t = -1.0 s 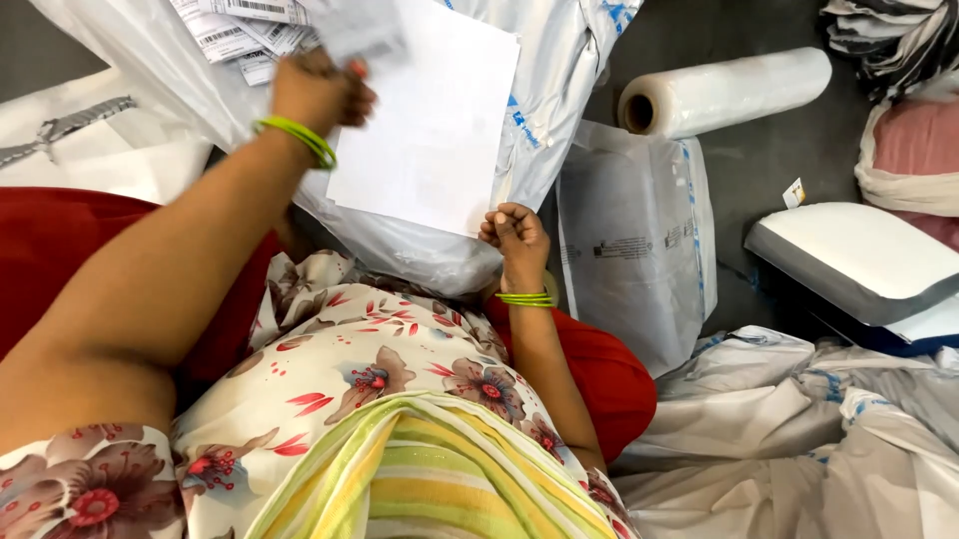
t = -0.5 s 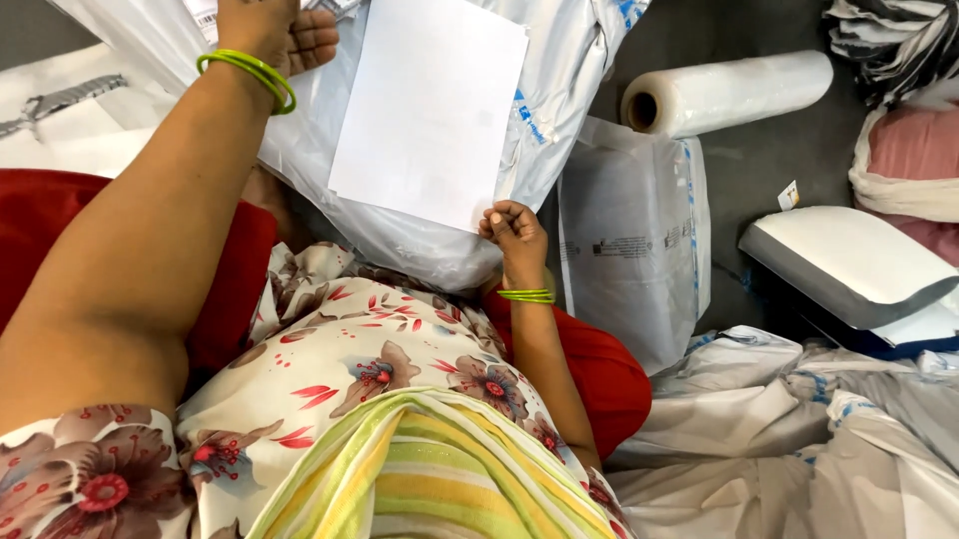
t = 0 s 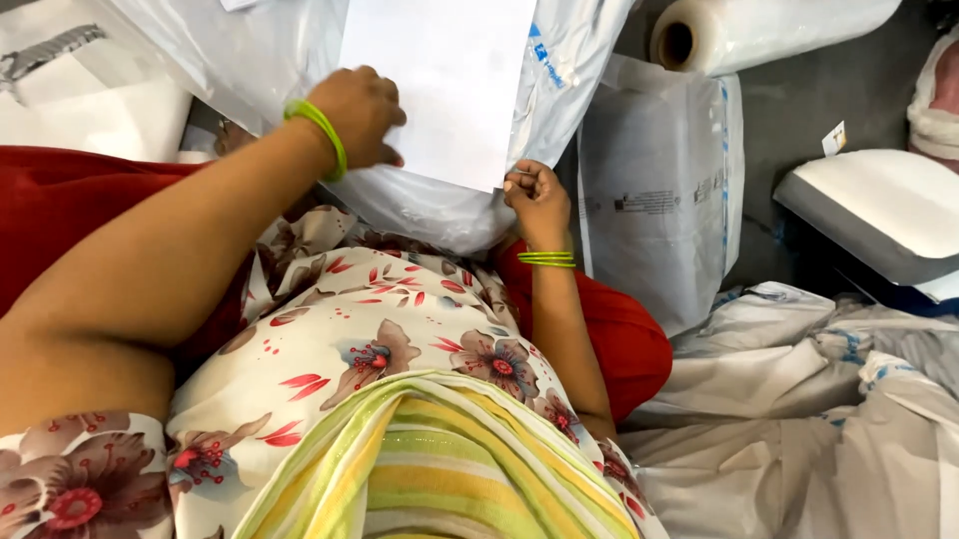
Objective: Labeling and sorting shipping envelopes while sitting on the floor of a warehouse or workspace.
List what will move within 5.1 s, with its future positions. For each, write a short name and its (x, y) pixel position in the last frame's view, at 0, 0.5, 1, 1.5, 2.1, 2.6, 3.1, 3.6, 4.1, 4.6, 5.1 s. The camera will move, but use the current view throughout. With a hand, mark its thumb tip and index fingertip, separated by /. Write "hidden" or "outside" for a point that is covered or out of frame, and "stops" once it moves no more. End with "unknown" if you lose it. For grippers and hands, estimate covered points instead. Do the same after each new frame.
white printed shipping invoice sheet: (435, 75) (434, 63) (442, 71) (436, 79) (428, 62) (433, 53) (421, 59) (430, 79) (442, 38) (502, 73) (408, 121)
left hand: (400, 157)/(389, 121) (387, 177)/(385, 131) (386, 135)/(388, 110) (377, 91)/(359, 27) (412, 214)/(442, 150) (398, 224)/(424, 157) (341, 221)/(343, 142) (345, 171)/(331, 163) (362, 142)/(346, 131) (405, 130)/(408, 122) (367, 181)/(364, 158)
right hand: (508, 186)/(518, 165) (500, 180)/(501, 157) (511, 191)/(528, 160) (503, 169)/(520, 147) (495, 122)/(517, 108) (490, 127)/(516, 108) (481, 127)/(499, 100) (365, 235)/(372, 176) (474, 213)/(507, 185) (469, 198)/(525, 150) (409, 211)/(406, 189)

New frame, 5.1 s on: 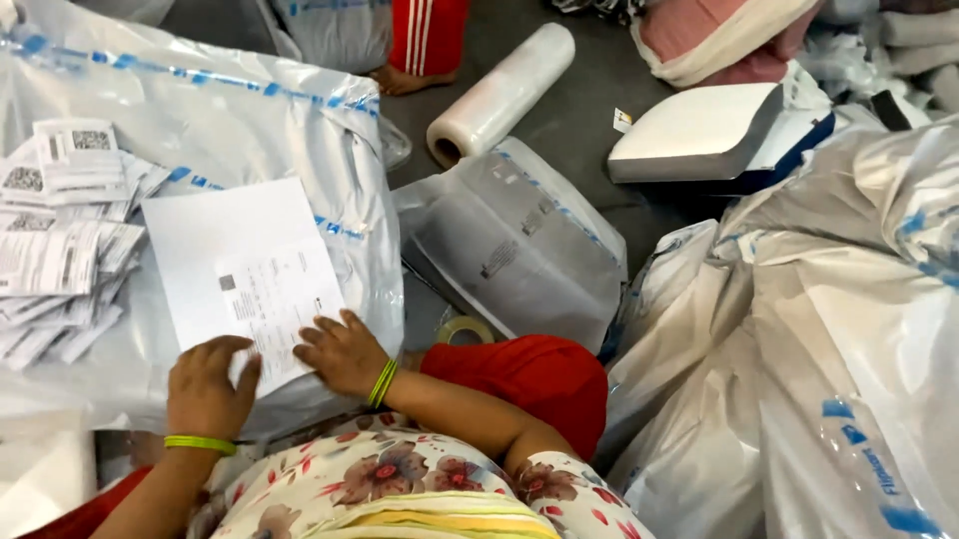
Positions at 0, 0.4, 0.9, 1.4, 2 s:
white printed shipping invoice sheet: (270, 299) (281, 302) (276, 298) (261, 296) (269, 257)
left hand: (264, 365)/(253, 348) (286, 385)/(281, 360) (256, 374)/(255, 362) (230, 376)/(235, 361) (242, 320)/(219, 311)
right hand: (314, 363)/(301, 349) (359, 342)/(340, 328) (351, 342)/(336, 323) (335, 332)/(323, 320) (335, 293)/(343, 256)

